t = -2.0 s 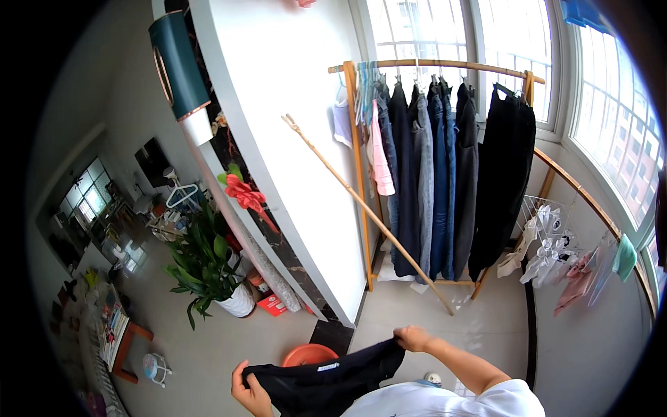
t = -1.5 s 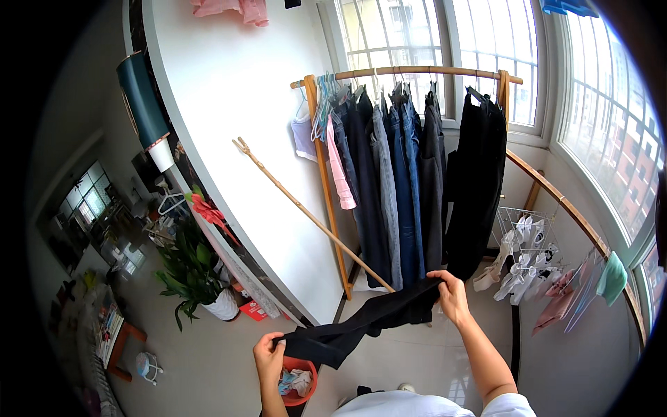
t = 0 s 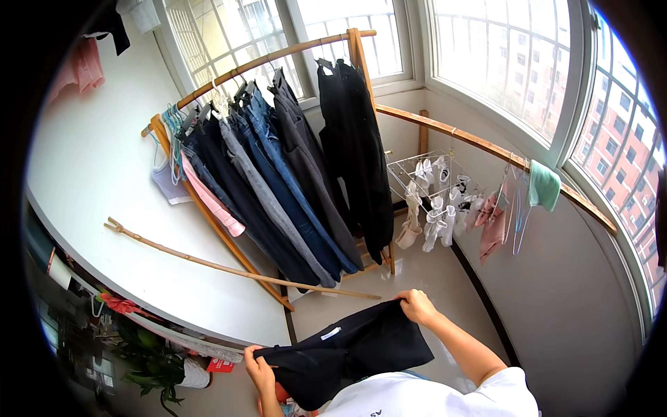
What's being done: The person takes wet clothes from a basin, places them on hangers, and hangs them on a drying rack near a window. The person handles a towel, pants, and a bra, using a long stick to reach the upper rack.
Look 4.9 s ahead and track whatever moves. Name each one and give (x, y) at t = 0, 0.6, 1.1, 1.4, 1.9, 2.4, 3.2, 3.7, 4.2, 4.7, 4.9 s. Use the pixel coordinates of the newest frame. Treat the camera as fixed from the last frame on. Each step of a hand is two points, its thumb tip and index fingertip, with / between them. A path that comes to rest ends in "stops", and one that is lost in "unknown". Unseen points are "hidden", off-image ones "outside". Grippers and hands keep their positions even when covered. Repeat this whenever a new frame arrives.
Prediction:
black garment: (344, 354) (343, 300) (378, 349) (350, 346) (353, 336) (341, 352) (335, 344) (335, 340) (332, 341) stops
mint green towel: (543, 186) (543, 186) (543, 186) (543, 186) (543, 186) (543, 186) (554, 170) (560, 198) stops
lavender hanger: (522, 219) (522, 219) (522, 219) (522, 219) (522, 219) (522, 219) (522, 219) (522, 219) (523, 216) (535, 210) (536, 210)
blue hanger: (518, 208) (518, 208) (518, 208) (518, 208) (518, 208) (518, 208) (518, 208) (518, 208) (518, 208) (531, 205) (528, 201)
left hand: (260, 355)/(261, 347) (233, 322)/(238, 310) (286, 356)/(295, 353) (261, 350)/(265, 344) (251, 352)/(254, 346) (258, 362)/(259, 352) (250, 359)/(248, 349) (254, 351)/(251, 341) stops
right hand: (405, 301)/(398, 298) (397, 250)/(392, 247) (424, 313)/(415, 313) (424, 298)/(415, 293) (420, 298)/(412, 299) (434, 299)/(430, 300) (571, 166)/(567, 165) (575, 202)/(577, 208) (524, 201)/(530, 205) (538, 198)/(536, 204) (539, 196)/(538, 199)

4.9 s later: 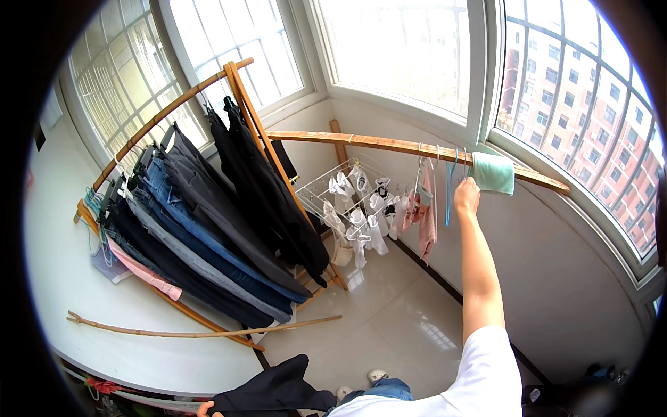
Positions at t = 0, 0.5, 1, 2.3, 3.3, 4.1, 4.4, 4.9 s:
black garment: (273, 391) (274, 390) (272, 393) (239, 389) (187, 374) (197, 357) (223, 362) (241, 380)
lavender hanger: (463, 196) (460, 206) (469, 168) (387, 348) (253, 377) (251, 366) (243, 331) (260, 331)
left hand: (208, 411)/(207, 403) (209, 413)/(209, 404) outside/(214, 410) (186, 393)/(186, 384) (120, 337)/(124, 329) (147, 339)/(147, 331) (174, 363)/(174, 359) (203, 393)/(201, 383)
right hand: (464, 180)/(465, 183) (460, 172)/(464, 170) (458, 155)/(463, 171) (384, 309)/(399, 322) (240, 410)/(249, 398) (220, 334)/(237, 325) (236, 305)/(238, 298) (243, 313)/(246, 308)

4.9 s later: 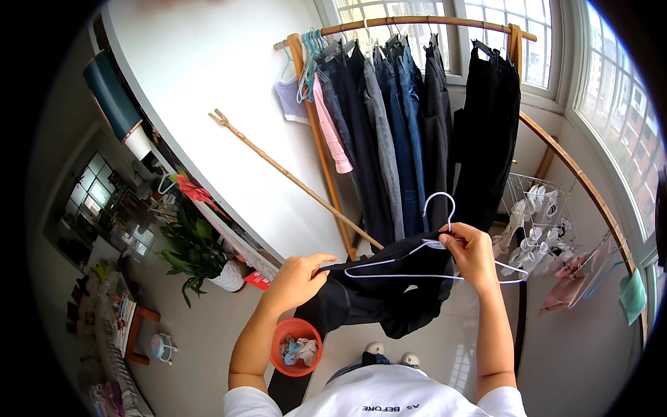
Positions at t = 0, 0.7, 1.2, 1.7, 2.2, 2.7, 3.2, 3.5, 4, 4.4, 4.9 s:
black garment: (380, 290) (377, 294) (358, 299) (389, 294) (389, 287) (393, 277) (449, 299) (487, 282) (498, 143) (470, 106) (469, 115)
lavender hanger: (434, 262) (420, 253) (396, 251) (375, 279) (370, 273) (382, 259) (448, 263) (497, 228) (496, 82) (468, 42) (470, 46)
left hand: (326, 273)/(330, 262) (409, 239)/(400, 231) (378, 215)/(367, 237) (359, 258)/(362, 258) (356, 259)/(358, 259) (383, 245)/(382, 240) (457, 239)/(438, 235) (445, 168)/(448, 160) (447, 109)/(461, 114) (451, 130)/(446, 133) (451, 217)/(446, 210)
right hand: (442, 237)/(446, 235) (406, 233)/(407, 220) (395, 323)/(400, 318) (496, 243)/(486, 270) (489, 247)/(488, 271) (442, 268)/(451, 240) (479, 279)/(492, 274) (523, 250)/(531, 257) (513, 93)/(515, 102) (472, 43)/(474, 51) (473, 55)/(479, 53)

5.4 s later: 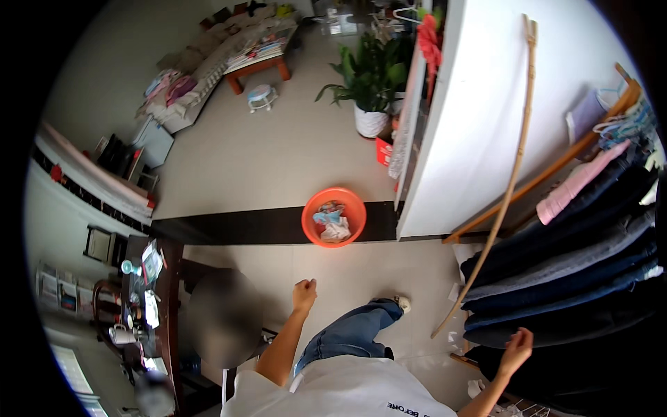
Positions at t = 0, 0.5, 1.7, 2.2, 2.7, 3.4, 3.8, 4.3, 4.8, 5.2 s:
blue floral cloth: (328, 218) (328, 218) (326, 213) (309, 200) (311, 218) (319, 238) (299, 235) (304, 236) (300, 221) (296, 218)
gray-brown cloth: (330, 207) (330, 207) (330, 207) (330, 207) (330, 207) (330, 207) (330, 207) (328, 216) (328, 207) (308, 218)
left hand: (317, 283)/(316, 290) (284, 290)/(289, 298) (327, 276)/(330, 279) (318, 238)/(313, 229) (321, 259)/(319, 256) (310, 277)/(311, 275) (320, 260)/(321, 258) (324, 256)/(322, 258) (318, 253)/(316, 251) (320, 245)/(318, 244)
right hand: (519, 334)/(520, 329) (400, 266)/(401, 266) (340, 229)/(340, 227) (329, 230)/(324, 227) (349, 229)/(344, 231) (365, 246)/(367, 247) (344, 228)/(344, 224) (337, 222)/(338, 221) (336, 223)/(336, 222) (316, 238)/(315, 241)

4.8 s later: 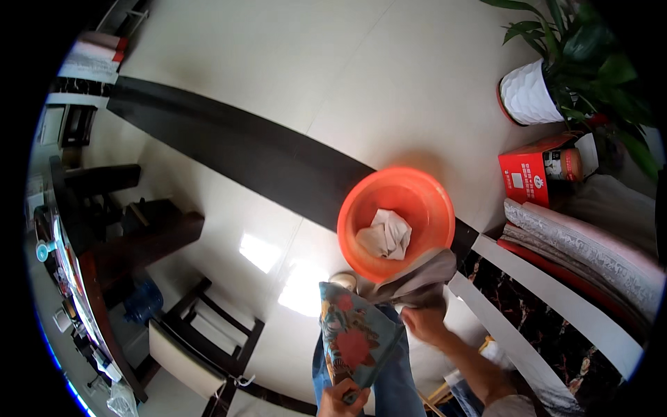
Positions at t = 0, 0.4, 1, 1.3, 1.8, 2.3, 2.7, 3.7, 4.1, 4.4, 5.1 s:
blue floral cloth: (354, 336) (350, 337) (317, 318) (335, 348) outside hidden hidden hidden hidden hidden hidden
gray-brown cloth: (419, 281) (380, 353) (350, 313) (364, 388) hidden hidden hidden hidden hidden hidden hidden
white bra: (385, 236) (385, 236) (381, 232) (401, 248) outside hidden hidden hidden hidden hidden hidden
left hand: (363, 398)/(360, 397) (372, 396)/(369, 390) (327, 399)/(330, 399) (309, 416)/outside outside unknown
right hand: (410, 310)/(410, 306) (373, 382)/(367, 376) (388, 230)/(389, 235) (435, 249)/(429, 246) outside/(549, 386) unknown

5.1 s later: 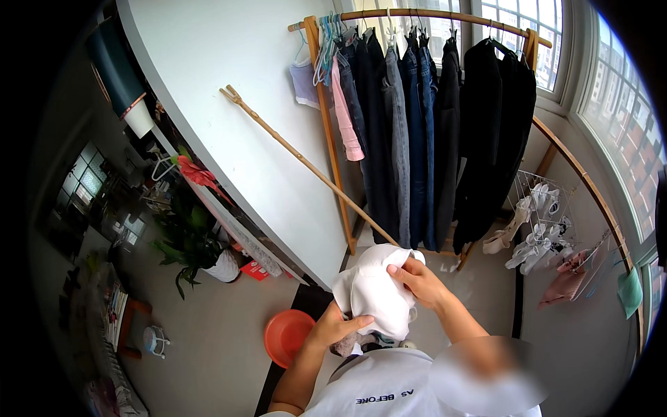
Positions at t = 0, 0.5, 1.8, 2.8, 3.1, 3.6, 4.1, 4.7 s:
blue floral cloth: hidden (375, 344) hidden (364, 332) (368, 336) (369, 339) hidden hidden
white bra: (377, 290) (378, 295) (355, 293) (367, 296) (370, 301) (370, 303) (370, 307) (364, 305)
left hand: (370, 319)/(367, 288) (361, 313)/(362, 289) (337, 306)/(333, 278) (346, 304)/(347, 286) (354, 302)/(355, 291) (347, 307)/(353, 301) (350, 313)/(356, 302) (350, 319)/(351, 296)
right hand: (387, 271)/(380, 268) (381, 293)/(375, 274) (374, 307)/(369, 307) (388, 282)/(381, 285) (372, 294)/(367, 285) (387, 277)/(373, 279) (374, 295)/(368, 297) (374, 320)/(364, 285)

